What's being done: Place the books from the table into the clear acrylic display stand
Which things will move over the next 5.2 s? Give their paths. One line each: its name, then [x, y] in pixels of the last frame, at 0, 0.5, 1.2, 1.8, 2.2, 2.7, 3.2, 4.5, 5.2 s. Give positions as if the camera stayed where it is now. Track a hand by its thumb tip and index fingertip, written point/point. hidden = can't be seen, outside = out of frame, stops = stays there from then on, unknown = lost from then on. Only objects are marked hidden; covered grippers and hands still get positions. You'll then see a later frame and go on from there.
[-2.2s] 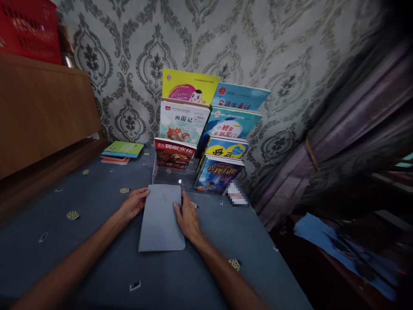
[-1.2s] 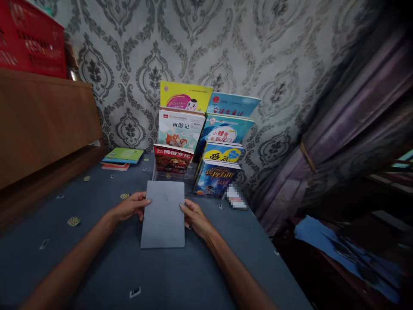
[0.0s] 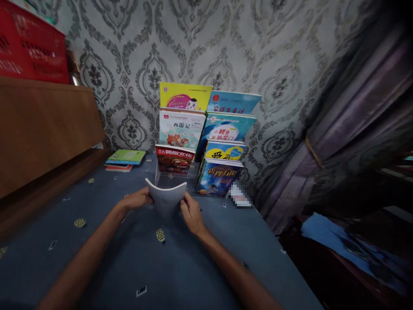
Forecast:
grey notebook: [166, 200] [165, 188] [175, 153] stops
right hand: [180, 200]/[176, 203] [184, 191]/[178, 191] [190, 159]/[185, 157] [188, 164]/[190, 154] [191, 160]/[188, 158] [191, 160]/[189, 157] [189, 164]/[188, 158] [173, 211]/[167, 208] [173, 210]/[165, 208]

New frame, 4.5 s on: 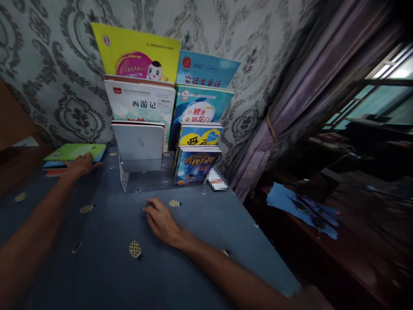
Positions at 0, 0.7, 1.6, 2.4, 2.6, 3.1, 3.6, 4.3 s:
small green illustrated book: [75, 152] [71, 155] [64, 178] [74, 219] [82, 230] [119, 248] [120, 249] [148, 234]
left hand: [105, 157]/[92, 161] [80, 168]/[83, 165] [62, 200]/[71, 196] [59, 263]/[85, 243] [71, 278]/[100, 253] outside/[123, 298] outside [132, 222]/[142, 215]
right hand: [148, 215]/[140, 212] [148, 213]/[137, 214] [148, 214]/[138, 215] [147, 214]/[137, 216] [147, 214]/[136, 214] [142, 221]/[134, 219] [151, 248]/[134, 242] [153, 222]/[143, 215]

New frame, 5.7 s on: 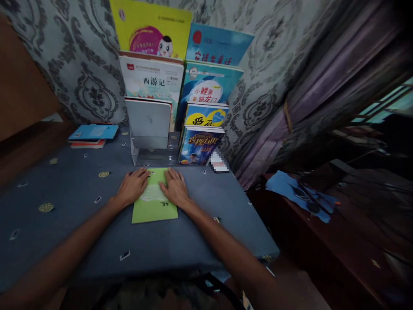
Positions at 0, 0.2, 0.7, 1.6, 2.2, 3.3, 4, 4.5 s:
left hand: [145, 179]/[150, 174] [147, 180]/[151, 173] [150, 185]/[153, 180] [149, 189]/[153, 186] [160, 227]/[165, 197] [157, 220]/[161, 208] [163, 219]/[160, 213] [162, 216]/[159, 216]
right hand: [159, 183]/[163, 172] [159, 183]/[162, 173] [161, 185]/[159, 179] [163, 191]/[159, 185] [166, 189]/[158, 187] [169, 225]/[163, 216] [170, 219]/[165, 215] [174, 213]/[167, 212]

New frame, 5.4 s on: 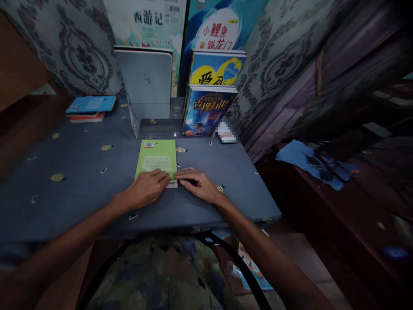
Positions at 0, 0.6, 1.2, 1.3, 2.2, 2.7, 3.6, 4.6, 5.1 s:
small green illustrated book: [157, 162] [157, 162] [152, 166] [150, 168] [143, 163] [143, 164] [143, 163] [145, 164] [141, 163]
left hand: [162, 183]/[165, 183] [162, 187]/[166, 187] [162, 187]/[159, 189] [157, 182]/[150, 187] [165, 177]/[164, 173] [161, 175]/[163, 173] [159, 179]/[166, 172] [131, 156]/[135, 153] [117, 158]/[124, 155]
right hand: [179, 181]/[172, 179] [179, 188]/[174, 190] [160, 212]/[157, 204] [145, 218]/[143, 208] [182, 168]/[172, 163] [179, 171]/[170, 162] [172, 189]/[166, 179] [174, 188]/[164, 178] [164, 176]/[158, 172]

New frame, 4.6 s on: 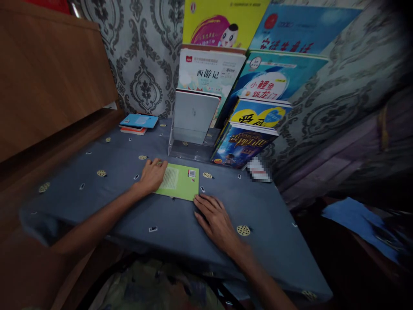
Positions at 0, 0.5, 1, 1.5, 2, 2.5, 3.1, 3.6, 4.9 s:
small green illustrated book: [173, 180] [170, 179] [171, 179] [171, 180] [172, 179] [171, 180] [173, 180] [173, 179] [183, 176]
left hand: [162, 170]/[165, 167] [150, 168]/[156, 167] [153, 168]/[156, 165] [153, 168]/[155, 166] [151, 168]/[155, 169] [136, 191]/[142, 191] [169, 206]/[176, 209] [191, 210]/[198, 212] [189, 175]/[186, 179]
right hand: [197, 213]/[189, 200] [190, 197]/[184, 192] [188, 179]/[186, 171] [202, 192]/[193, 182] [203, 212]/[191, 200] [201, 212]/[191, 204] [205, 209]/[198, 190] [203, 186]/[196, 177] [191, 203]/[183, 189]

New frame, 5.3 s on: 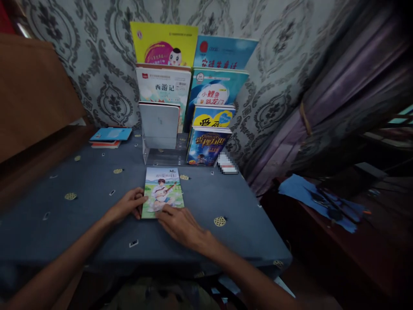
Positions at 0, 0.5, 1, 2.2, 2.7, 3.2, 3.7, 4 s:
left hand: [153, 200]/[147, 197] [149, 186]/[151, 180] [150, 180]/[155, 176] [170, 185]/[177, 188] [170, 209]/[183, 213] [163, 226]/[179, 228] [133, 225]/[149, 222] [141, 213]/[149, 214]
right hand: [160, 221]/[156, 219] [177, 191]/[173, 182] [178, 191]/[173, 182] [186, 186]/[186, 169] [184, 186]/[181, 173] [182, 189]/[177, 179] [182, 190]/[175, 182] [168, 206]/[163, 196]

